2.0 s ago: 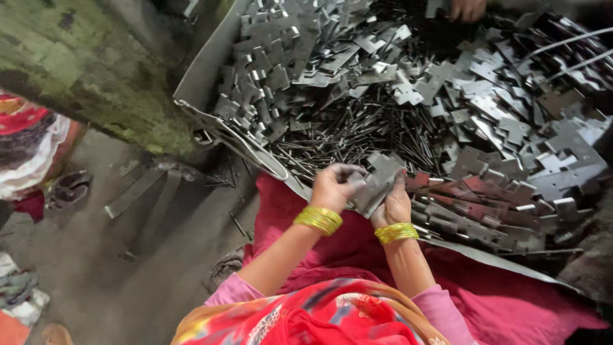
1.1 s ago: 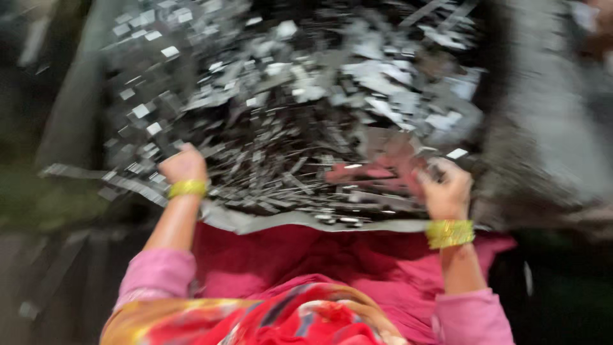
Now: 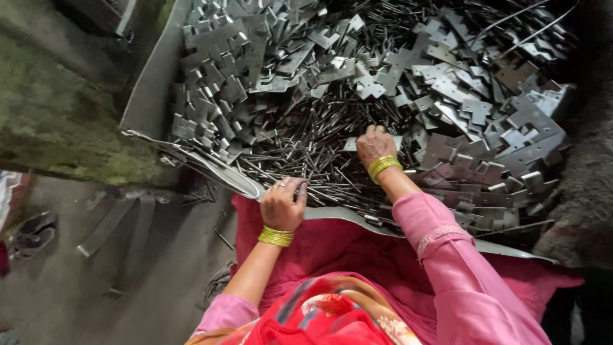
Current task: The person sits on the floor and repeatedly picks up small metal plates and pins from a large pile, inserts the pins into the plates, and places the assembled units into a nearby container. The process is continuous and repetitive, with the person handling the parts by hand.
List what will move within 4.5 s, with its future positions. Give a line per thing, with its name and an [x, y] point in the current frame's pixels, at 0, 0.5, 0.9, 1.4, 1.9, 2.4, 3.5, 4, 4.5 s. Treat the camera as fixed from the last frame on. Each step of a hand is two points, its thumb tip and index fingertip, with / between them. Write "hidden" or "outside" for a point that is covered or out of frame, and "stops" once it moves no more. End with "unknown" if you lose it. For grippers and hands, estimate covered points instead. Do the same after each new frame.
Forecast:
steel hinge leaf: [369, 144] [559, 238] [445, 226] [454, 230] [442, 220] [402, 206] [377, 173] [469, 174] outside
steel hinge leaf: hidden hidden hidden hidden hidden hidden hidden [281, 83] [363, 122]
left hand: [306, 185]/[303, 181] [453, 153]/[446, 124] [372, 151]/[371, 146] [386, 184]/[379, 176] [349, 149]/[332, 149] [336, 171]/[329, 155] [351, 188]/[349, 177] [310, 78]/[310, 80] [346, 124]/[356, 111]
right hand: [365, 139]/[369, 142] [575, 219]/[561, 214] [455, 212]/[445, 207] [459, 215]/[455, 205] [440, 209]/[435, 197] [399, 194]/[396, 183] [370, 174]/[385, 156] [480, 188]/[497, 181] [540, 153]/[580, 134]

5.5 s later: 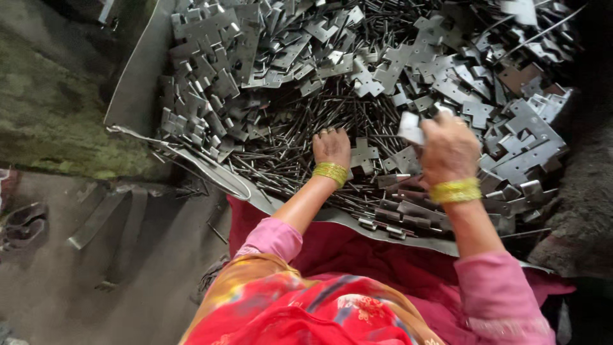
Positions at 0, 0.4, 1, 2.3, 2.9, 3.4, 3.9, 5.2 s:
steel hinge leaf: [347, 158] [326, 150] [347, 179] [363, 163] [385, 176] [598, 169] hidden hidden
steel hinge leaf: [417, 127] [443, 196] [411, 193] [392, 201] [406, 177] [607, 171] hidden hidden
steel hinge leaf: hidden hidden hidden hidden hidden hidden [412, 172] [454, 218]
steel hinge leaf: hidden hidden hidden hidden hidden hidden [389, 182] [367, 167]
left hand: [338, 139]/[338, 136] [317, 160]/[316, 147] [326, 180]/[342, 158] [348, 160]/[348, 154] [373, 188]/[370, 183] [337, 172]/[335, 163] [379, 163]/[379, 157] [356, 169]/[358, 149]
right hand: [421, 136]/[431, 138] [449, 178]/[442, 169] [412, 184]/[412, 172] [406, 183]/[394, 179] [399, 182]/[422, 160] [597, 179]/outside [428, 173]/[417, 166] [454, 202]/[447, 195]

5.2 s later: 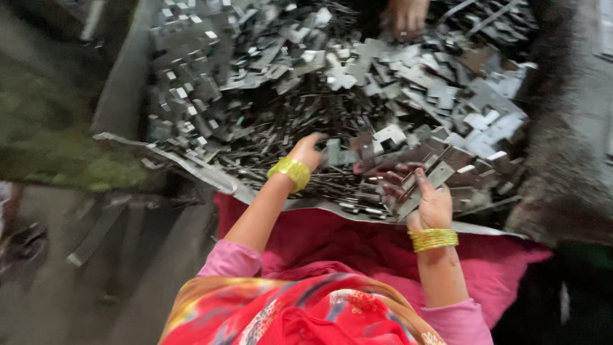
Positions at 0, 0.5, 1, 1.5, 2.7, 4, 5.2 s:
steel hinge leaf: [421, 188] [349, 187] [352, 178] [346, 177] outside hidden hidden
steel hinge leaf: [340, 153] [296, 168] [332, 165] [336, 180] outside hidden hidden
steel hinge leaf: hidden hidden hidden hidden [291, 125] [298, 192] [274, 162]
steel hinge leaf: hidden hidden hidden hidden hidden [363, 132] [353, 197]
left hand: [329, 156]/[331, 137] [288, 177]/[288, 161] [320, 186]/[313, 160] [329, 186]/[330, 178] [277, 136]/[272, 133] [303, 185]/[299, 186] [271, 162]/[267, 150]
right hand: [419, 172]/[413, 167] [349, 168]/[343, 166] [365, 160]/[347, 156] [350, 164]/[355, 150] outside [362, 130]/[364, 131] [353, 182]/[347, 174]

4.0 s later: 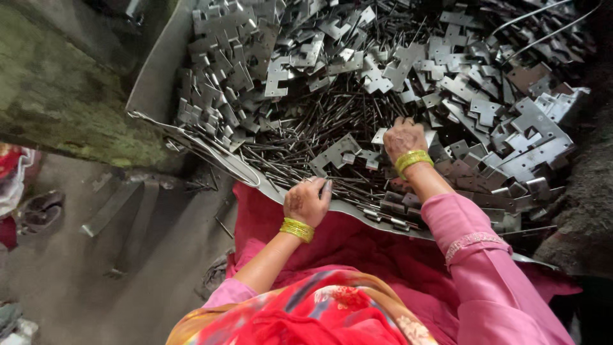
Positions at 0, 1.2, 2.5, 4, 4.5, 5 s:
steel hinge leaf: [324, 189] [306, 155] [387, 193] hidden hidden hidden
steel hinge leaf: [397, 137] [380, 202] [393, 198] hidden hidden hidden
steel hinge leaf: hidden hidden hidden [366, 169] [522, 211] [391, 196]
steel hinge leaf: hidden hidden hidden [312, 177] [322, 163] [333, 147]
left hand: [330, 182]/[325, 183] [303, 156]/[300, 142] [345, 182]/[333, 162] [320, 171]/[316, 170] [392, 143]/[387, 135] [337, 138]/[333, 128]
right hand: [397, 135]/[399, 136] [382, 187]/[377, 178] [406, 206]/[414, 191] [373, 168]/[369, 164] [531, 191]/[529, 183] [384, 184]/[385, 173]

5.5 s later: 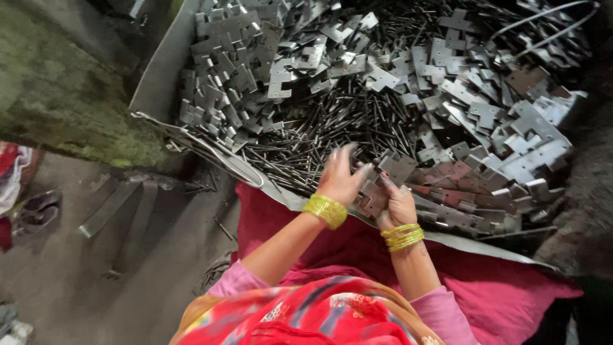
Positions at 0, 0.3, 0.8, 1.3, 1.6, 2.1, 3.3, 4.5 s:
steel hinge leaf: [388, 182] [394, 182] [519, 180] outside outside hidden hidden hidden
steel hinge leaf: [374, 187] [380, 180] [515, 173] outside outside hidden hidden hidden
steel hinge leaf: hidden hidden [286, 73] [358, 166] [377, 173] [336, 153] [457, 179] [379, 200]
steel hinge leaf: hidden hidden hidden hidden hidden [418, 151] outside [395, 191]
left hand: [374, 173]/[362, 149] [371, 183]/[373, 174] [287, 85]/[286, 78] [348, 160]/[351, 153] [363, 165]/[364, 153] [347, 160]/[334, 149] [441, 179]/[438, 168] [374, 207]/[366, 186]
right hand: [387, 173]/[379, 164] [385, 178]/[393, 162] [524, 190]/[536, 182] outside outside [414, 166]/[404, 151] outside [395, 181]/[389, 175]

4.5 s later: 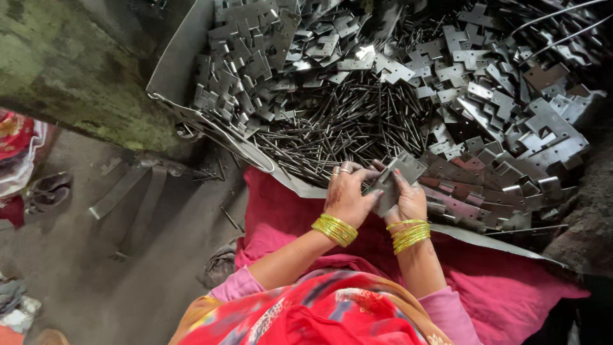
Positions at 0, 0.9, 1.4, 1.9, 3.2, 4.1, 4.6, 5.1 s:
steel hinge leaf: [383, 187] [517, 208] outside hidden hidden hidden hidden hidden
steel hinge leaf: [399, 178] [526, 211] outside outside hidden hidden hidden hidden
steel hinge leaf: hidden hidden [313, 117] [319, 133] [350, 151] [309, 150] [326, 152] [318, 136]
steel hinge leaf: hidden hidden hidden hidden [443, 122] [381, 165] [407, 153] [422, 179]
left hand: [378, 194]/[371, 173] [298, 110]/[298, 109] [304, 119]/[310, 106] [322, 141]/[316, 116] [359, 156]/[353, 151] [313, 167]/[310, 159] [312, 172]/[319, 155] [314, 141]/[314, 135]
right hand: [400, 169]/[393, 163] [528, 227]/[545, 218] outside outside [450, 130]/[457, 133] [376, 164]/[377, 165] [403, 170]/[402, 160] [426, 159]/[417, 155]

